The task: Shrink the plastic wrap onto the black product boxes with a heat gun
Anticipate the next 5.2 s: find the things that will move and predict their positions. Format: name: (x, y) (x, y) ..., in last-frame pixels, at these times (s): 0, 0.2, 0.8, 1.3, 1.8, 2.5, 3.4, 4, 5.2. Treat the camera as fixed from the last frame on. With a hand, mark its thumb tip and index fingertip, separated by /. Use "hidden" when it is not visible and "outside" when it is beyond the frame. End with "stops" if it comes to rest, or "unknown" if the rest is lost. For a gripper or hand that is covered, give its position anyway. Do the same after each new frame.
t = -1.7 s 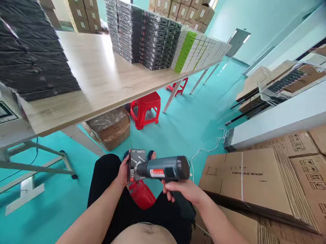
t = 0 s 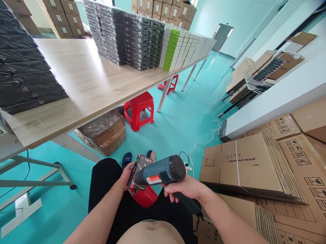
black product box in plastic wrap: (139, 171) (139, 172) (137, 170) (137, 168) (134, 164) (132, 163) (134, 162) (134, 163) (139, 174)
dark teal heat gun: (163, 172) (165, 159) (170, 154) (170, 171) (178, 167) (170, 169) (175, 168) (181, 178) (179, 173)
right hand: (164, 185)/(161, 184) (163, 178)/(161, 177) (167, 166)/(164, 166) (173, 185)/(170, 185) (176, 181)/(172, 181) (166, 184)/(163, 183) (173, 180)/(170, 179) (182, 193)/(176, 192) (178, 185)/(173, 184)

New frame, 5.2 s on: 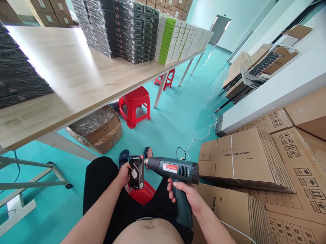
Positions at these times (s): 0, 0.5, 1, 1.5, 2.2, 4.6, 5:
black product box in plastic wrap: (135, 171) (135, 171) (135, 172) (133, 168) (131, 167) hidden (134, 167)
dark teal heat gun: (176, 169) (172, 165) (169, 170) (173, 184) (172, 185) (169, 170) (167, 174)
right hand: (175, 182)/(170, 181) (172, 177)/(167, 176) (169, 186)/(164, 185) (176, 202)/(171, 201) (177, 203)/(170, 201) (171, 185)/(167, 184) (171, 187)/(167, 186)

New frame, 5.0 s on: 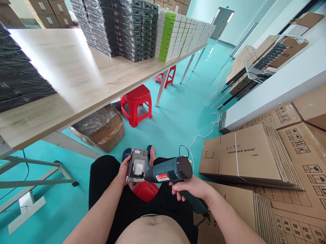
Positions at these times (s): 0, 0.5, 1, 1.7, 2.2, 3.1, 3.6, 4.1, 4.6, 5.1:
black product box in plastic wrap: (137, 165) (137, 165) (139, 168) (138, 169) (137, 166) (138, 165) (137, 163) (131, 160) (132, 159) (134, 159)
dark teal heat gun: (170, 171) (174, 166) (179, 161) (164, 157) (153, 186) (167, 149) (174, 160) (164, 167) (169, 162) (175, 166)
left hand: (133, 156)/(141, 157) (133, 156)/(142, 158) (135, 157)/(143, 160) (134, 158)/(141, 160) (132, 157)/(139, 157) (133, 157)/(140, 159) (132, 155)/(139, 156) (127, 154)/(134, 157) stops
right hand: (173, 184)/(170, 183) (178, 179)/(174, 179) (180, 168)/(175, 169) (163, 177)/(160, 176) (165, 203)/(166, 204) (167, 162)/(164, 161) (174, 176)/(171, 175) (165, 180)/(161, 178) (167, 176)/(164, 175) (174, 178)/(171, 178)

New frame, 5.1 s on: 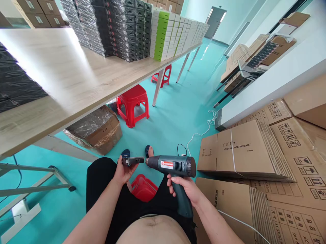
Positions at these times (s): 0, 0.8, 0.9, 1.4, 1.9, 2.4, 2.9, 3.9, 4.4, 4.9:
black product box in plastic wrap: (132, 161) (131, 162) (131, 162) (132, 163) (136, 167) (138, 173) (138, 174) (129, 168) (131, 170) (131, 170)
dark teal heat gun: (173, 165) (180, 170) (179, 172) (175, 177) (176, 169) (176, 162) (175, 159) (180, 170) (176, 161) (160, 163)
left hand: (123, 155)/(131, 157) (127, 164)/(129, 158) (127, 164)/(128, 159) (127, 164)/(128, 159) (131, 165)/(134, 162) (135, 167)/(136, 166) (134, 167)/(134, 167) (128, 159)/(136, 157) (129, 157)/(141, 159) (131, 157)/(138, 157)
right hand: (173, 178)/(169, 177) (181, 184)/(176, 183) (181, 187)/(175, 186) (177, 191)/(171, 190) (177, 184)/(171, 183) (178, 174)/(172, 174) (174, 169)/(169, 169) (181, 186)/(175, 185) (178, 169)/(172, 170) (165, 176)/(159, 175)

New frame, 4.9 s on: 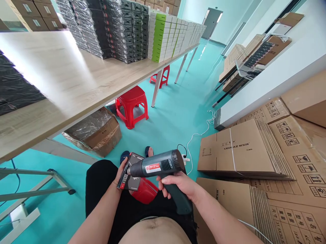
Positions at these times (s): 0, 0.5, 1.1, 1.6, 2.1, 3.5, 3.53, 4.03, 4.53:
black product box in plastic wrap: (130, 172) (133, 171) (132, 169) (132, 168) (132, 164) stops
dark teal heat gun: (159, 165) (172, 157) (164, 152) (163, 171) (169, 167) (174, 166) (175, 166) (175, 171) (176, 170)
right hand: (164, 177)/(159, 176) (173, 165)/(167, 166) (164, 167)/(160, 167) (168, 187)/(164, 187) (170, 183)/(165, 182) (175, 179)/(170, 179) (176, 179)/(171, 179) (177, 186)/(172, 185) (175, 185)/(171, 184)

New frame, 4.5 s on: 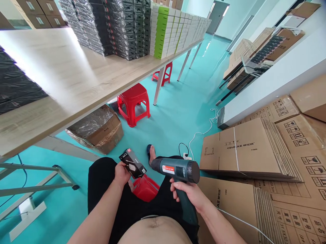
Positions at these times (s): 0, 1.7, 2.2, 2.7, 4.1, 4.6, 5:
black product box in plastic wrap: (132, 163) (139, 162) (132, 168) hidden (145, 165) (140, 166) (139, 167)
dark teal heat gun: (176, 169) (176, 162) (167, 174) (178, 174) (180, 166) (168, 167) (165, 169)
left hand: (127, 164)/(129, 158) (135, 166)/(137, 160) (129, 163)/(130, 162) unknown
right hand: (175, 185)/(171, 183) (176, 175)/(172, 174) (172, 193)/(166, 190) (181, 191)/(175, 189) (182, 178)/(178, 178) (166, 182)/(163, 181) (164, 182)/(162, 182)

